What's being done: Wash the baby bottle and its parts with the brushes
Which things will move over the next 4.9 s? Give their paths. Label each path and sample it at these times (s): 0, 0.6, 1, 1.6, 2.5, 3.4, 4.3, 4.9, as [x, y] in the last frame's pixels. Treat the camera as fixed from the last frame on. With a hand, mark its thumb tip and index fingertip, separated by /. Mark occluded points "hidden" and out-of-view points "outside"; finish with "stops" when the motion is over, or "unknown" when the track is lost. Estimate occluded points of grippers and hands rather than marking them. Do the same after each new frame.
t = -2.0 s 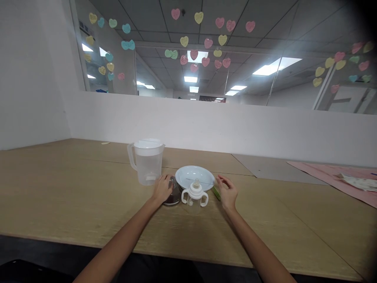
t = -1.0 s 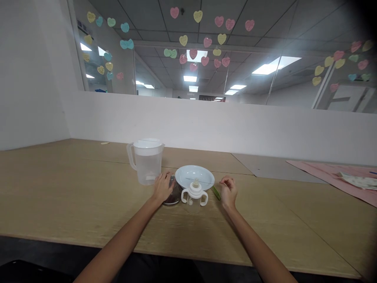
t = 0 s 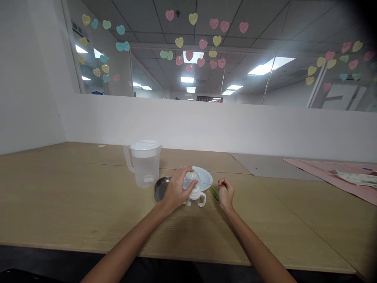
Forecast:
left hand: [195, 181]/[194, 172] [205, 196]/[210, 192] [209, 195]/[217, 195] [212, 201]/[213, 204] [205, 202]/[207, 205] [204, 204]/[206, 207] [200, 207]/[202, 207] [196, 191]/[193, 180]
right hand: [221, 189]/[220, 187] [215, 187]/[214, 179] [213, 189]/[212, 179] [211, 191]/[210, 181] [208, 192]/[207, 183] [209, 195]/[205, 185] [213, 190]/[210, 191] [212, 191]/[208, 192]

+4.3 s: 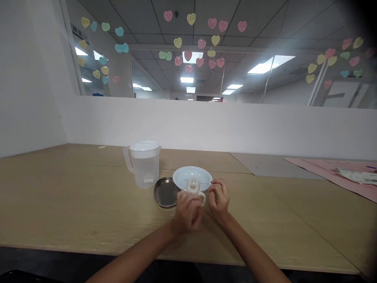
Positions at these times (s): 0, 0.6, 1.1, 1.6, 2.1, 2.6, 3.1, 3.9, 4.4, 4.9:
left hand: [199, 208]/[202, 207] [195, 191]/[193, 180] stops
right hand: [213, 190]/[209, 190] [212, 191]/[208, 192] [204, 192]/[202, 184] [211, 192]/[206, 195] [209, 191]/[209, 196] [210, 189]/[211, 194] [210, 187]/[212, 195] [209, 188]/[211, 196] [210, 193]/[207, 195] [210, 191]/[208, 197]

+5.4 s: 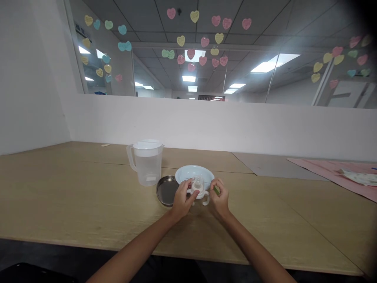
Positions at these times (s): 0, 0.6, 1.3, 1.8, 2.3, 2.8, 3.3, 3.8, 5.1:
clear bottle cap: [199, 183] [198, 183] [200, 182] [201, 180] [200, 181] [203, 173] [204, 171] hidden hidden
silicone nipple with straw: [199, 185] [198, 184] hidden hidden [200, 183] [200, 182] [201, 182] [200, 182] [207, 180]
left hand: [197, 190]/[195, 181] [198, 191]/[196, 181] [203, 198]/[196, 179] [204, 201]/[195, 179] [204, 201]/[195, 177] [202, 197]/[197, 181] [202, 197]/[198, 183] [202, 199]/[198, 184] [203, 201]/[195, 179]
right hand: [213, 190]/[213, 192] [210, 179]/[210, 182] [194, 183]/[194, 176] [200, 189]/[198, 174] [206, 180]/[200, 166] [208, 170]/[205, 164] [210, 166]/[203, 166] [201, 180]/[198, 174] [222, 164]/[217, 165]

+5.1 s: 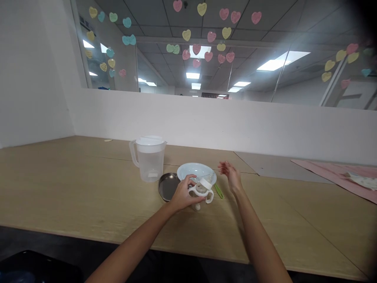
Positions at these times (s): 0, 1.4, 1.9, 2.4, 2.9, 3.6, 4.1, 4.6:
white bottle collar ring: [206, 184] [223, 158] [221, 163] [205, 168] [205, 169] [206, 168] [206, 178] hidden
silicone nipple with straw: [209, 178] [227, 156] [224, 160] [205, 166] [201, 168] [183, 171] [189, 178] [189, 178]
left hand: [204, 200]/[197, 178] [204, 198]/[198, 180] [204, 197]/[199, 181] [203, 173]/[200, 163] [205, 168]/[205, 172] [187, 170]/[186, 171] [164, 162]/[142, 158] unknown
right hand: [225, 163]/[220, 164] [220, 163]/[221, 157] [216, 166]/[224, 160] [204, 174]/[207, 163] [202, 175]/[203, 163] [203, 172]/[206, 163] [203, 179]/[206, 176] [212, 174]/[211, 172]

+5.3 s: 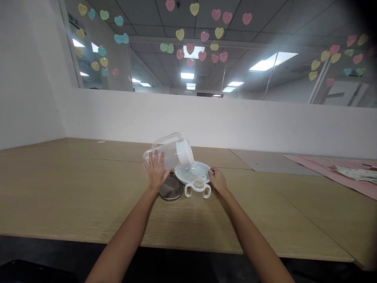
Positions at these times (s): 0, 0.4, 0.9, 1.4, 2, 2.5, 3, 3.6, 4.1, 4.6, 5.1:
translucent plastic pitcher: hidden [170, 156] [171, 158] [171, 158] [172, 158] [172, 158] [172, 158] [171, 157] [170, 155] [168, 153] [177, 160]

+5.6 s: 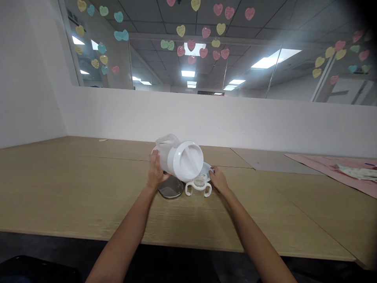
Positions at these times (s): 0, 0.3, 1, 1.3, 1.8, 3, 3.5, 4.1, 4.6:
translucent plastic pitcher: [177, 159] [178, 160] [153, 148] [149, 151] [146, 154] stops
silicone nipple with straw: hidden hidden [185, 174] [185, 174] [185, 174] [193, 175] [184, 169] [186, 165] [186, 165]
yellow sponge brush with green handle: hidden hidden hidden hidden hidden [221, 157] [204, 165] [204, 168] [205, 165]
left hand: [174, 172]/[159, 155] [174, 172]/[160, 156] [163, 161]/[137, 155] [160, 161]/[135, 157] [158, 160]/[132, 159] [190, 175]/[187, 176] [186, 167]/[181, 160] [186, 167]/[187, 166] [183, 164]/[186, 169]
right hand: [211, 171]/[211, 168] [211, 171]/[211, 168] [211, 171]/[210, 168] [212, 168]/[213, 167] [215, 178]/[215, 180] [225, 169]/[222, 166] [217, 173]/[213, 174] stops

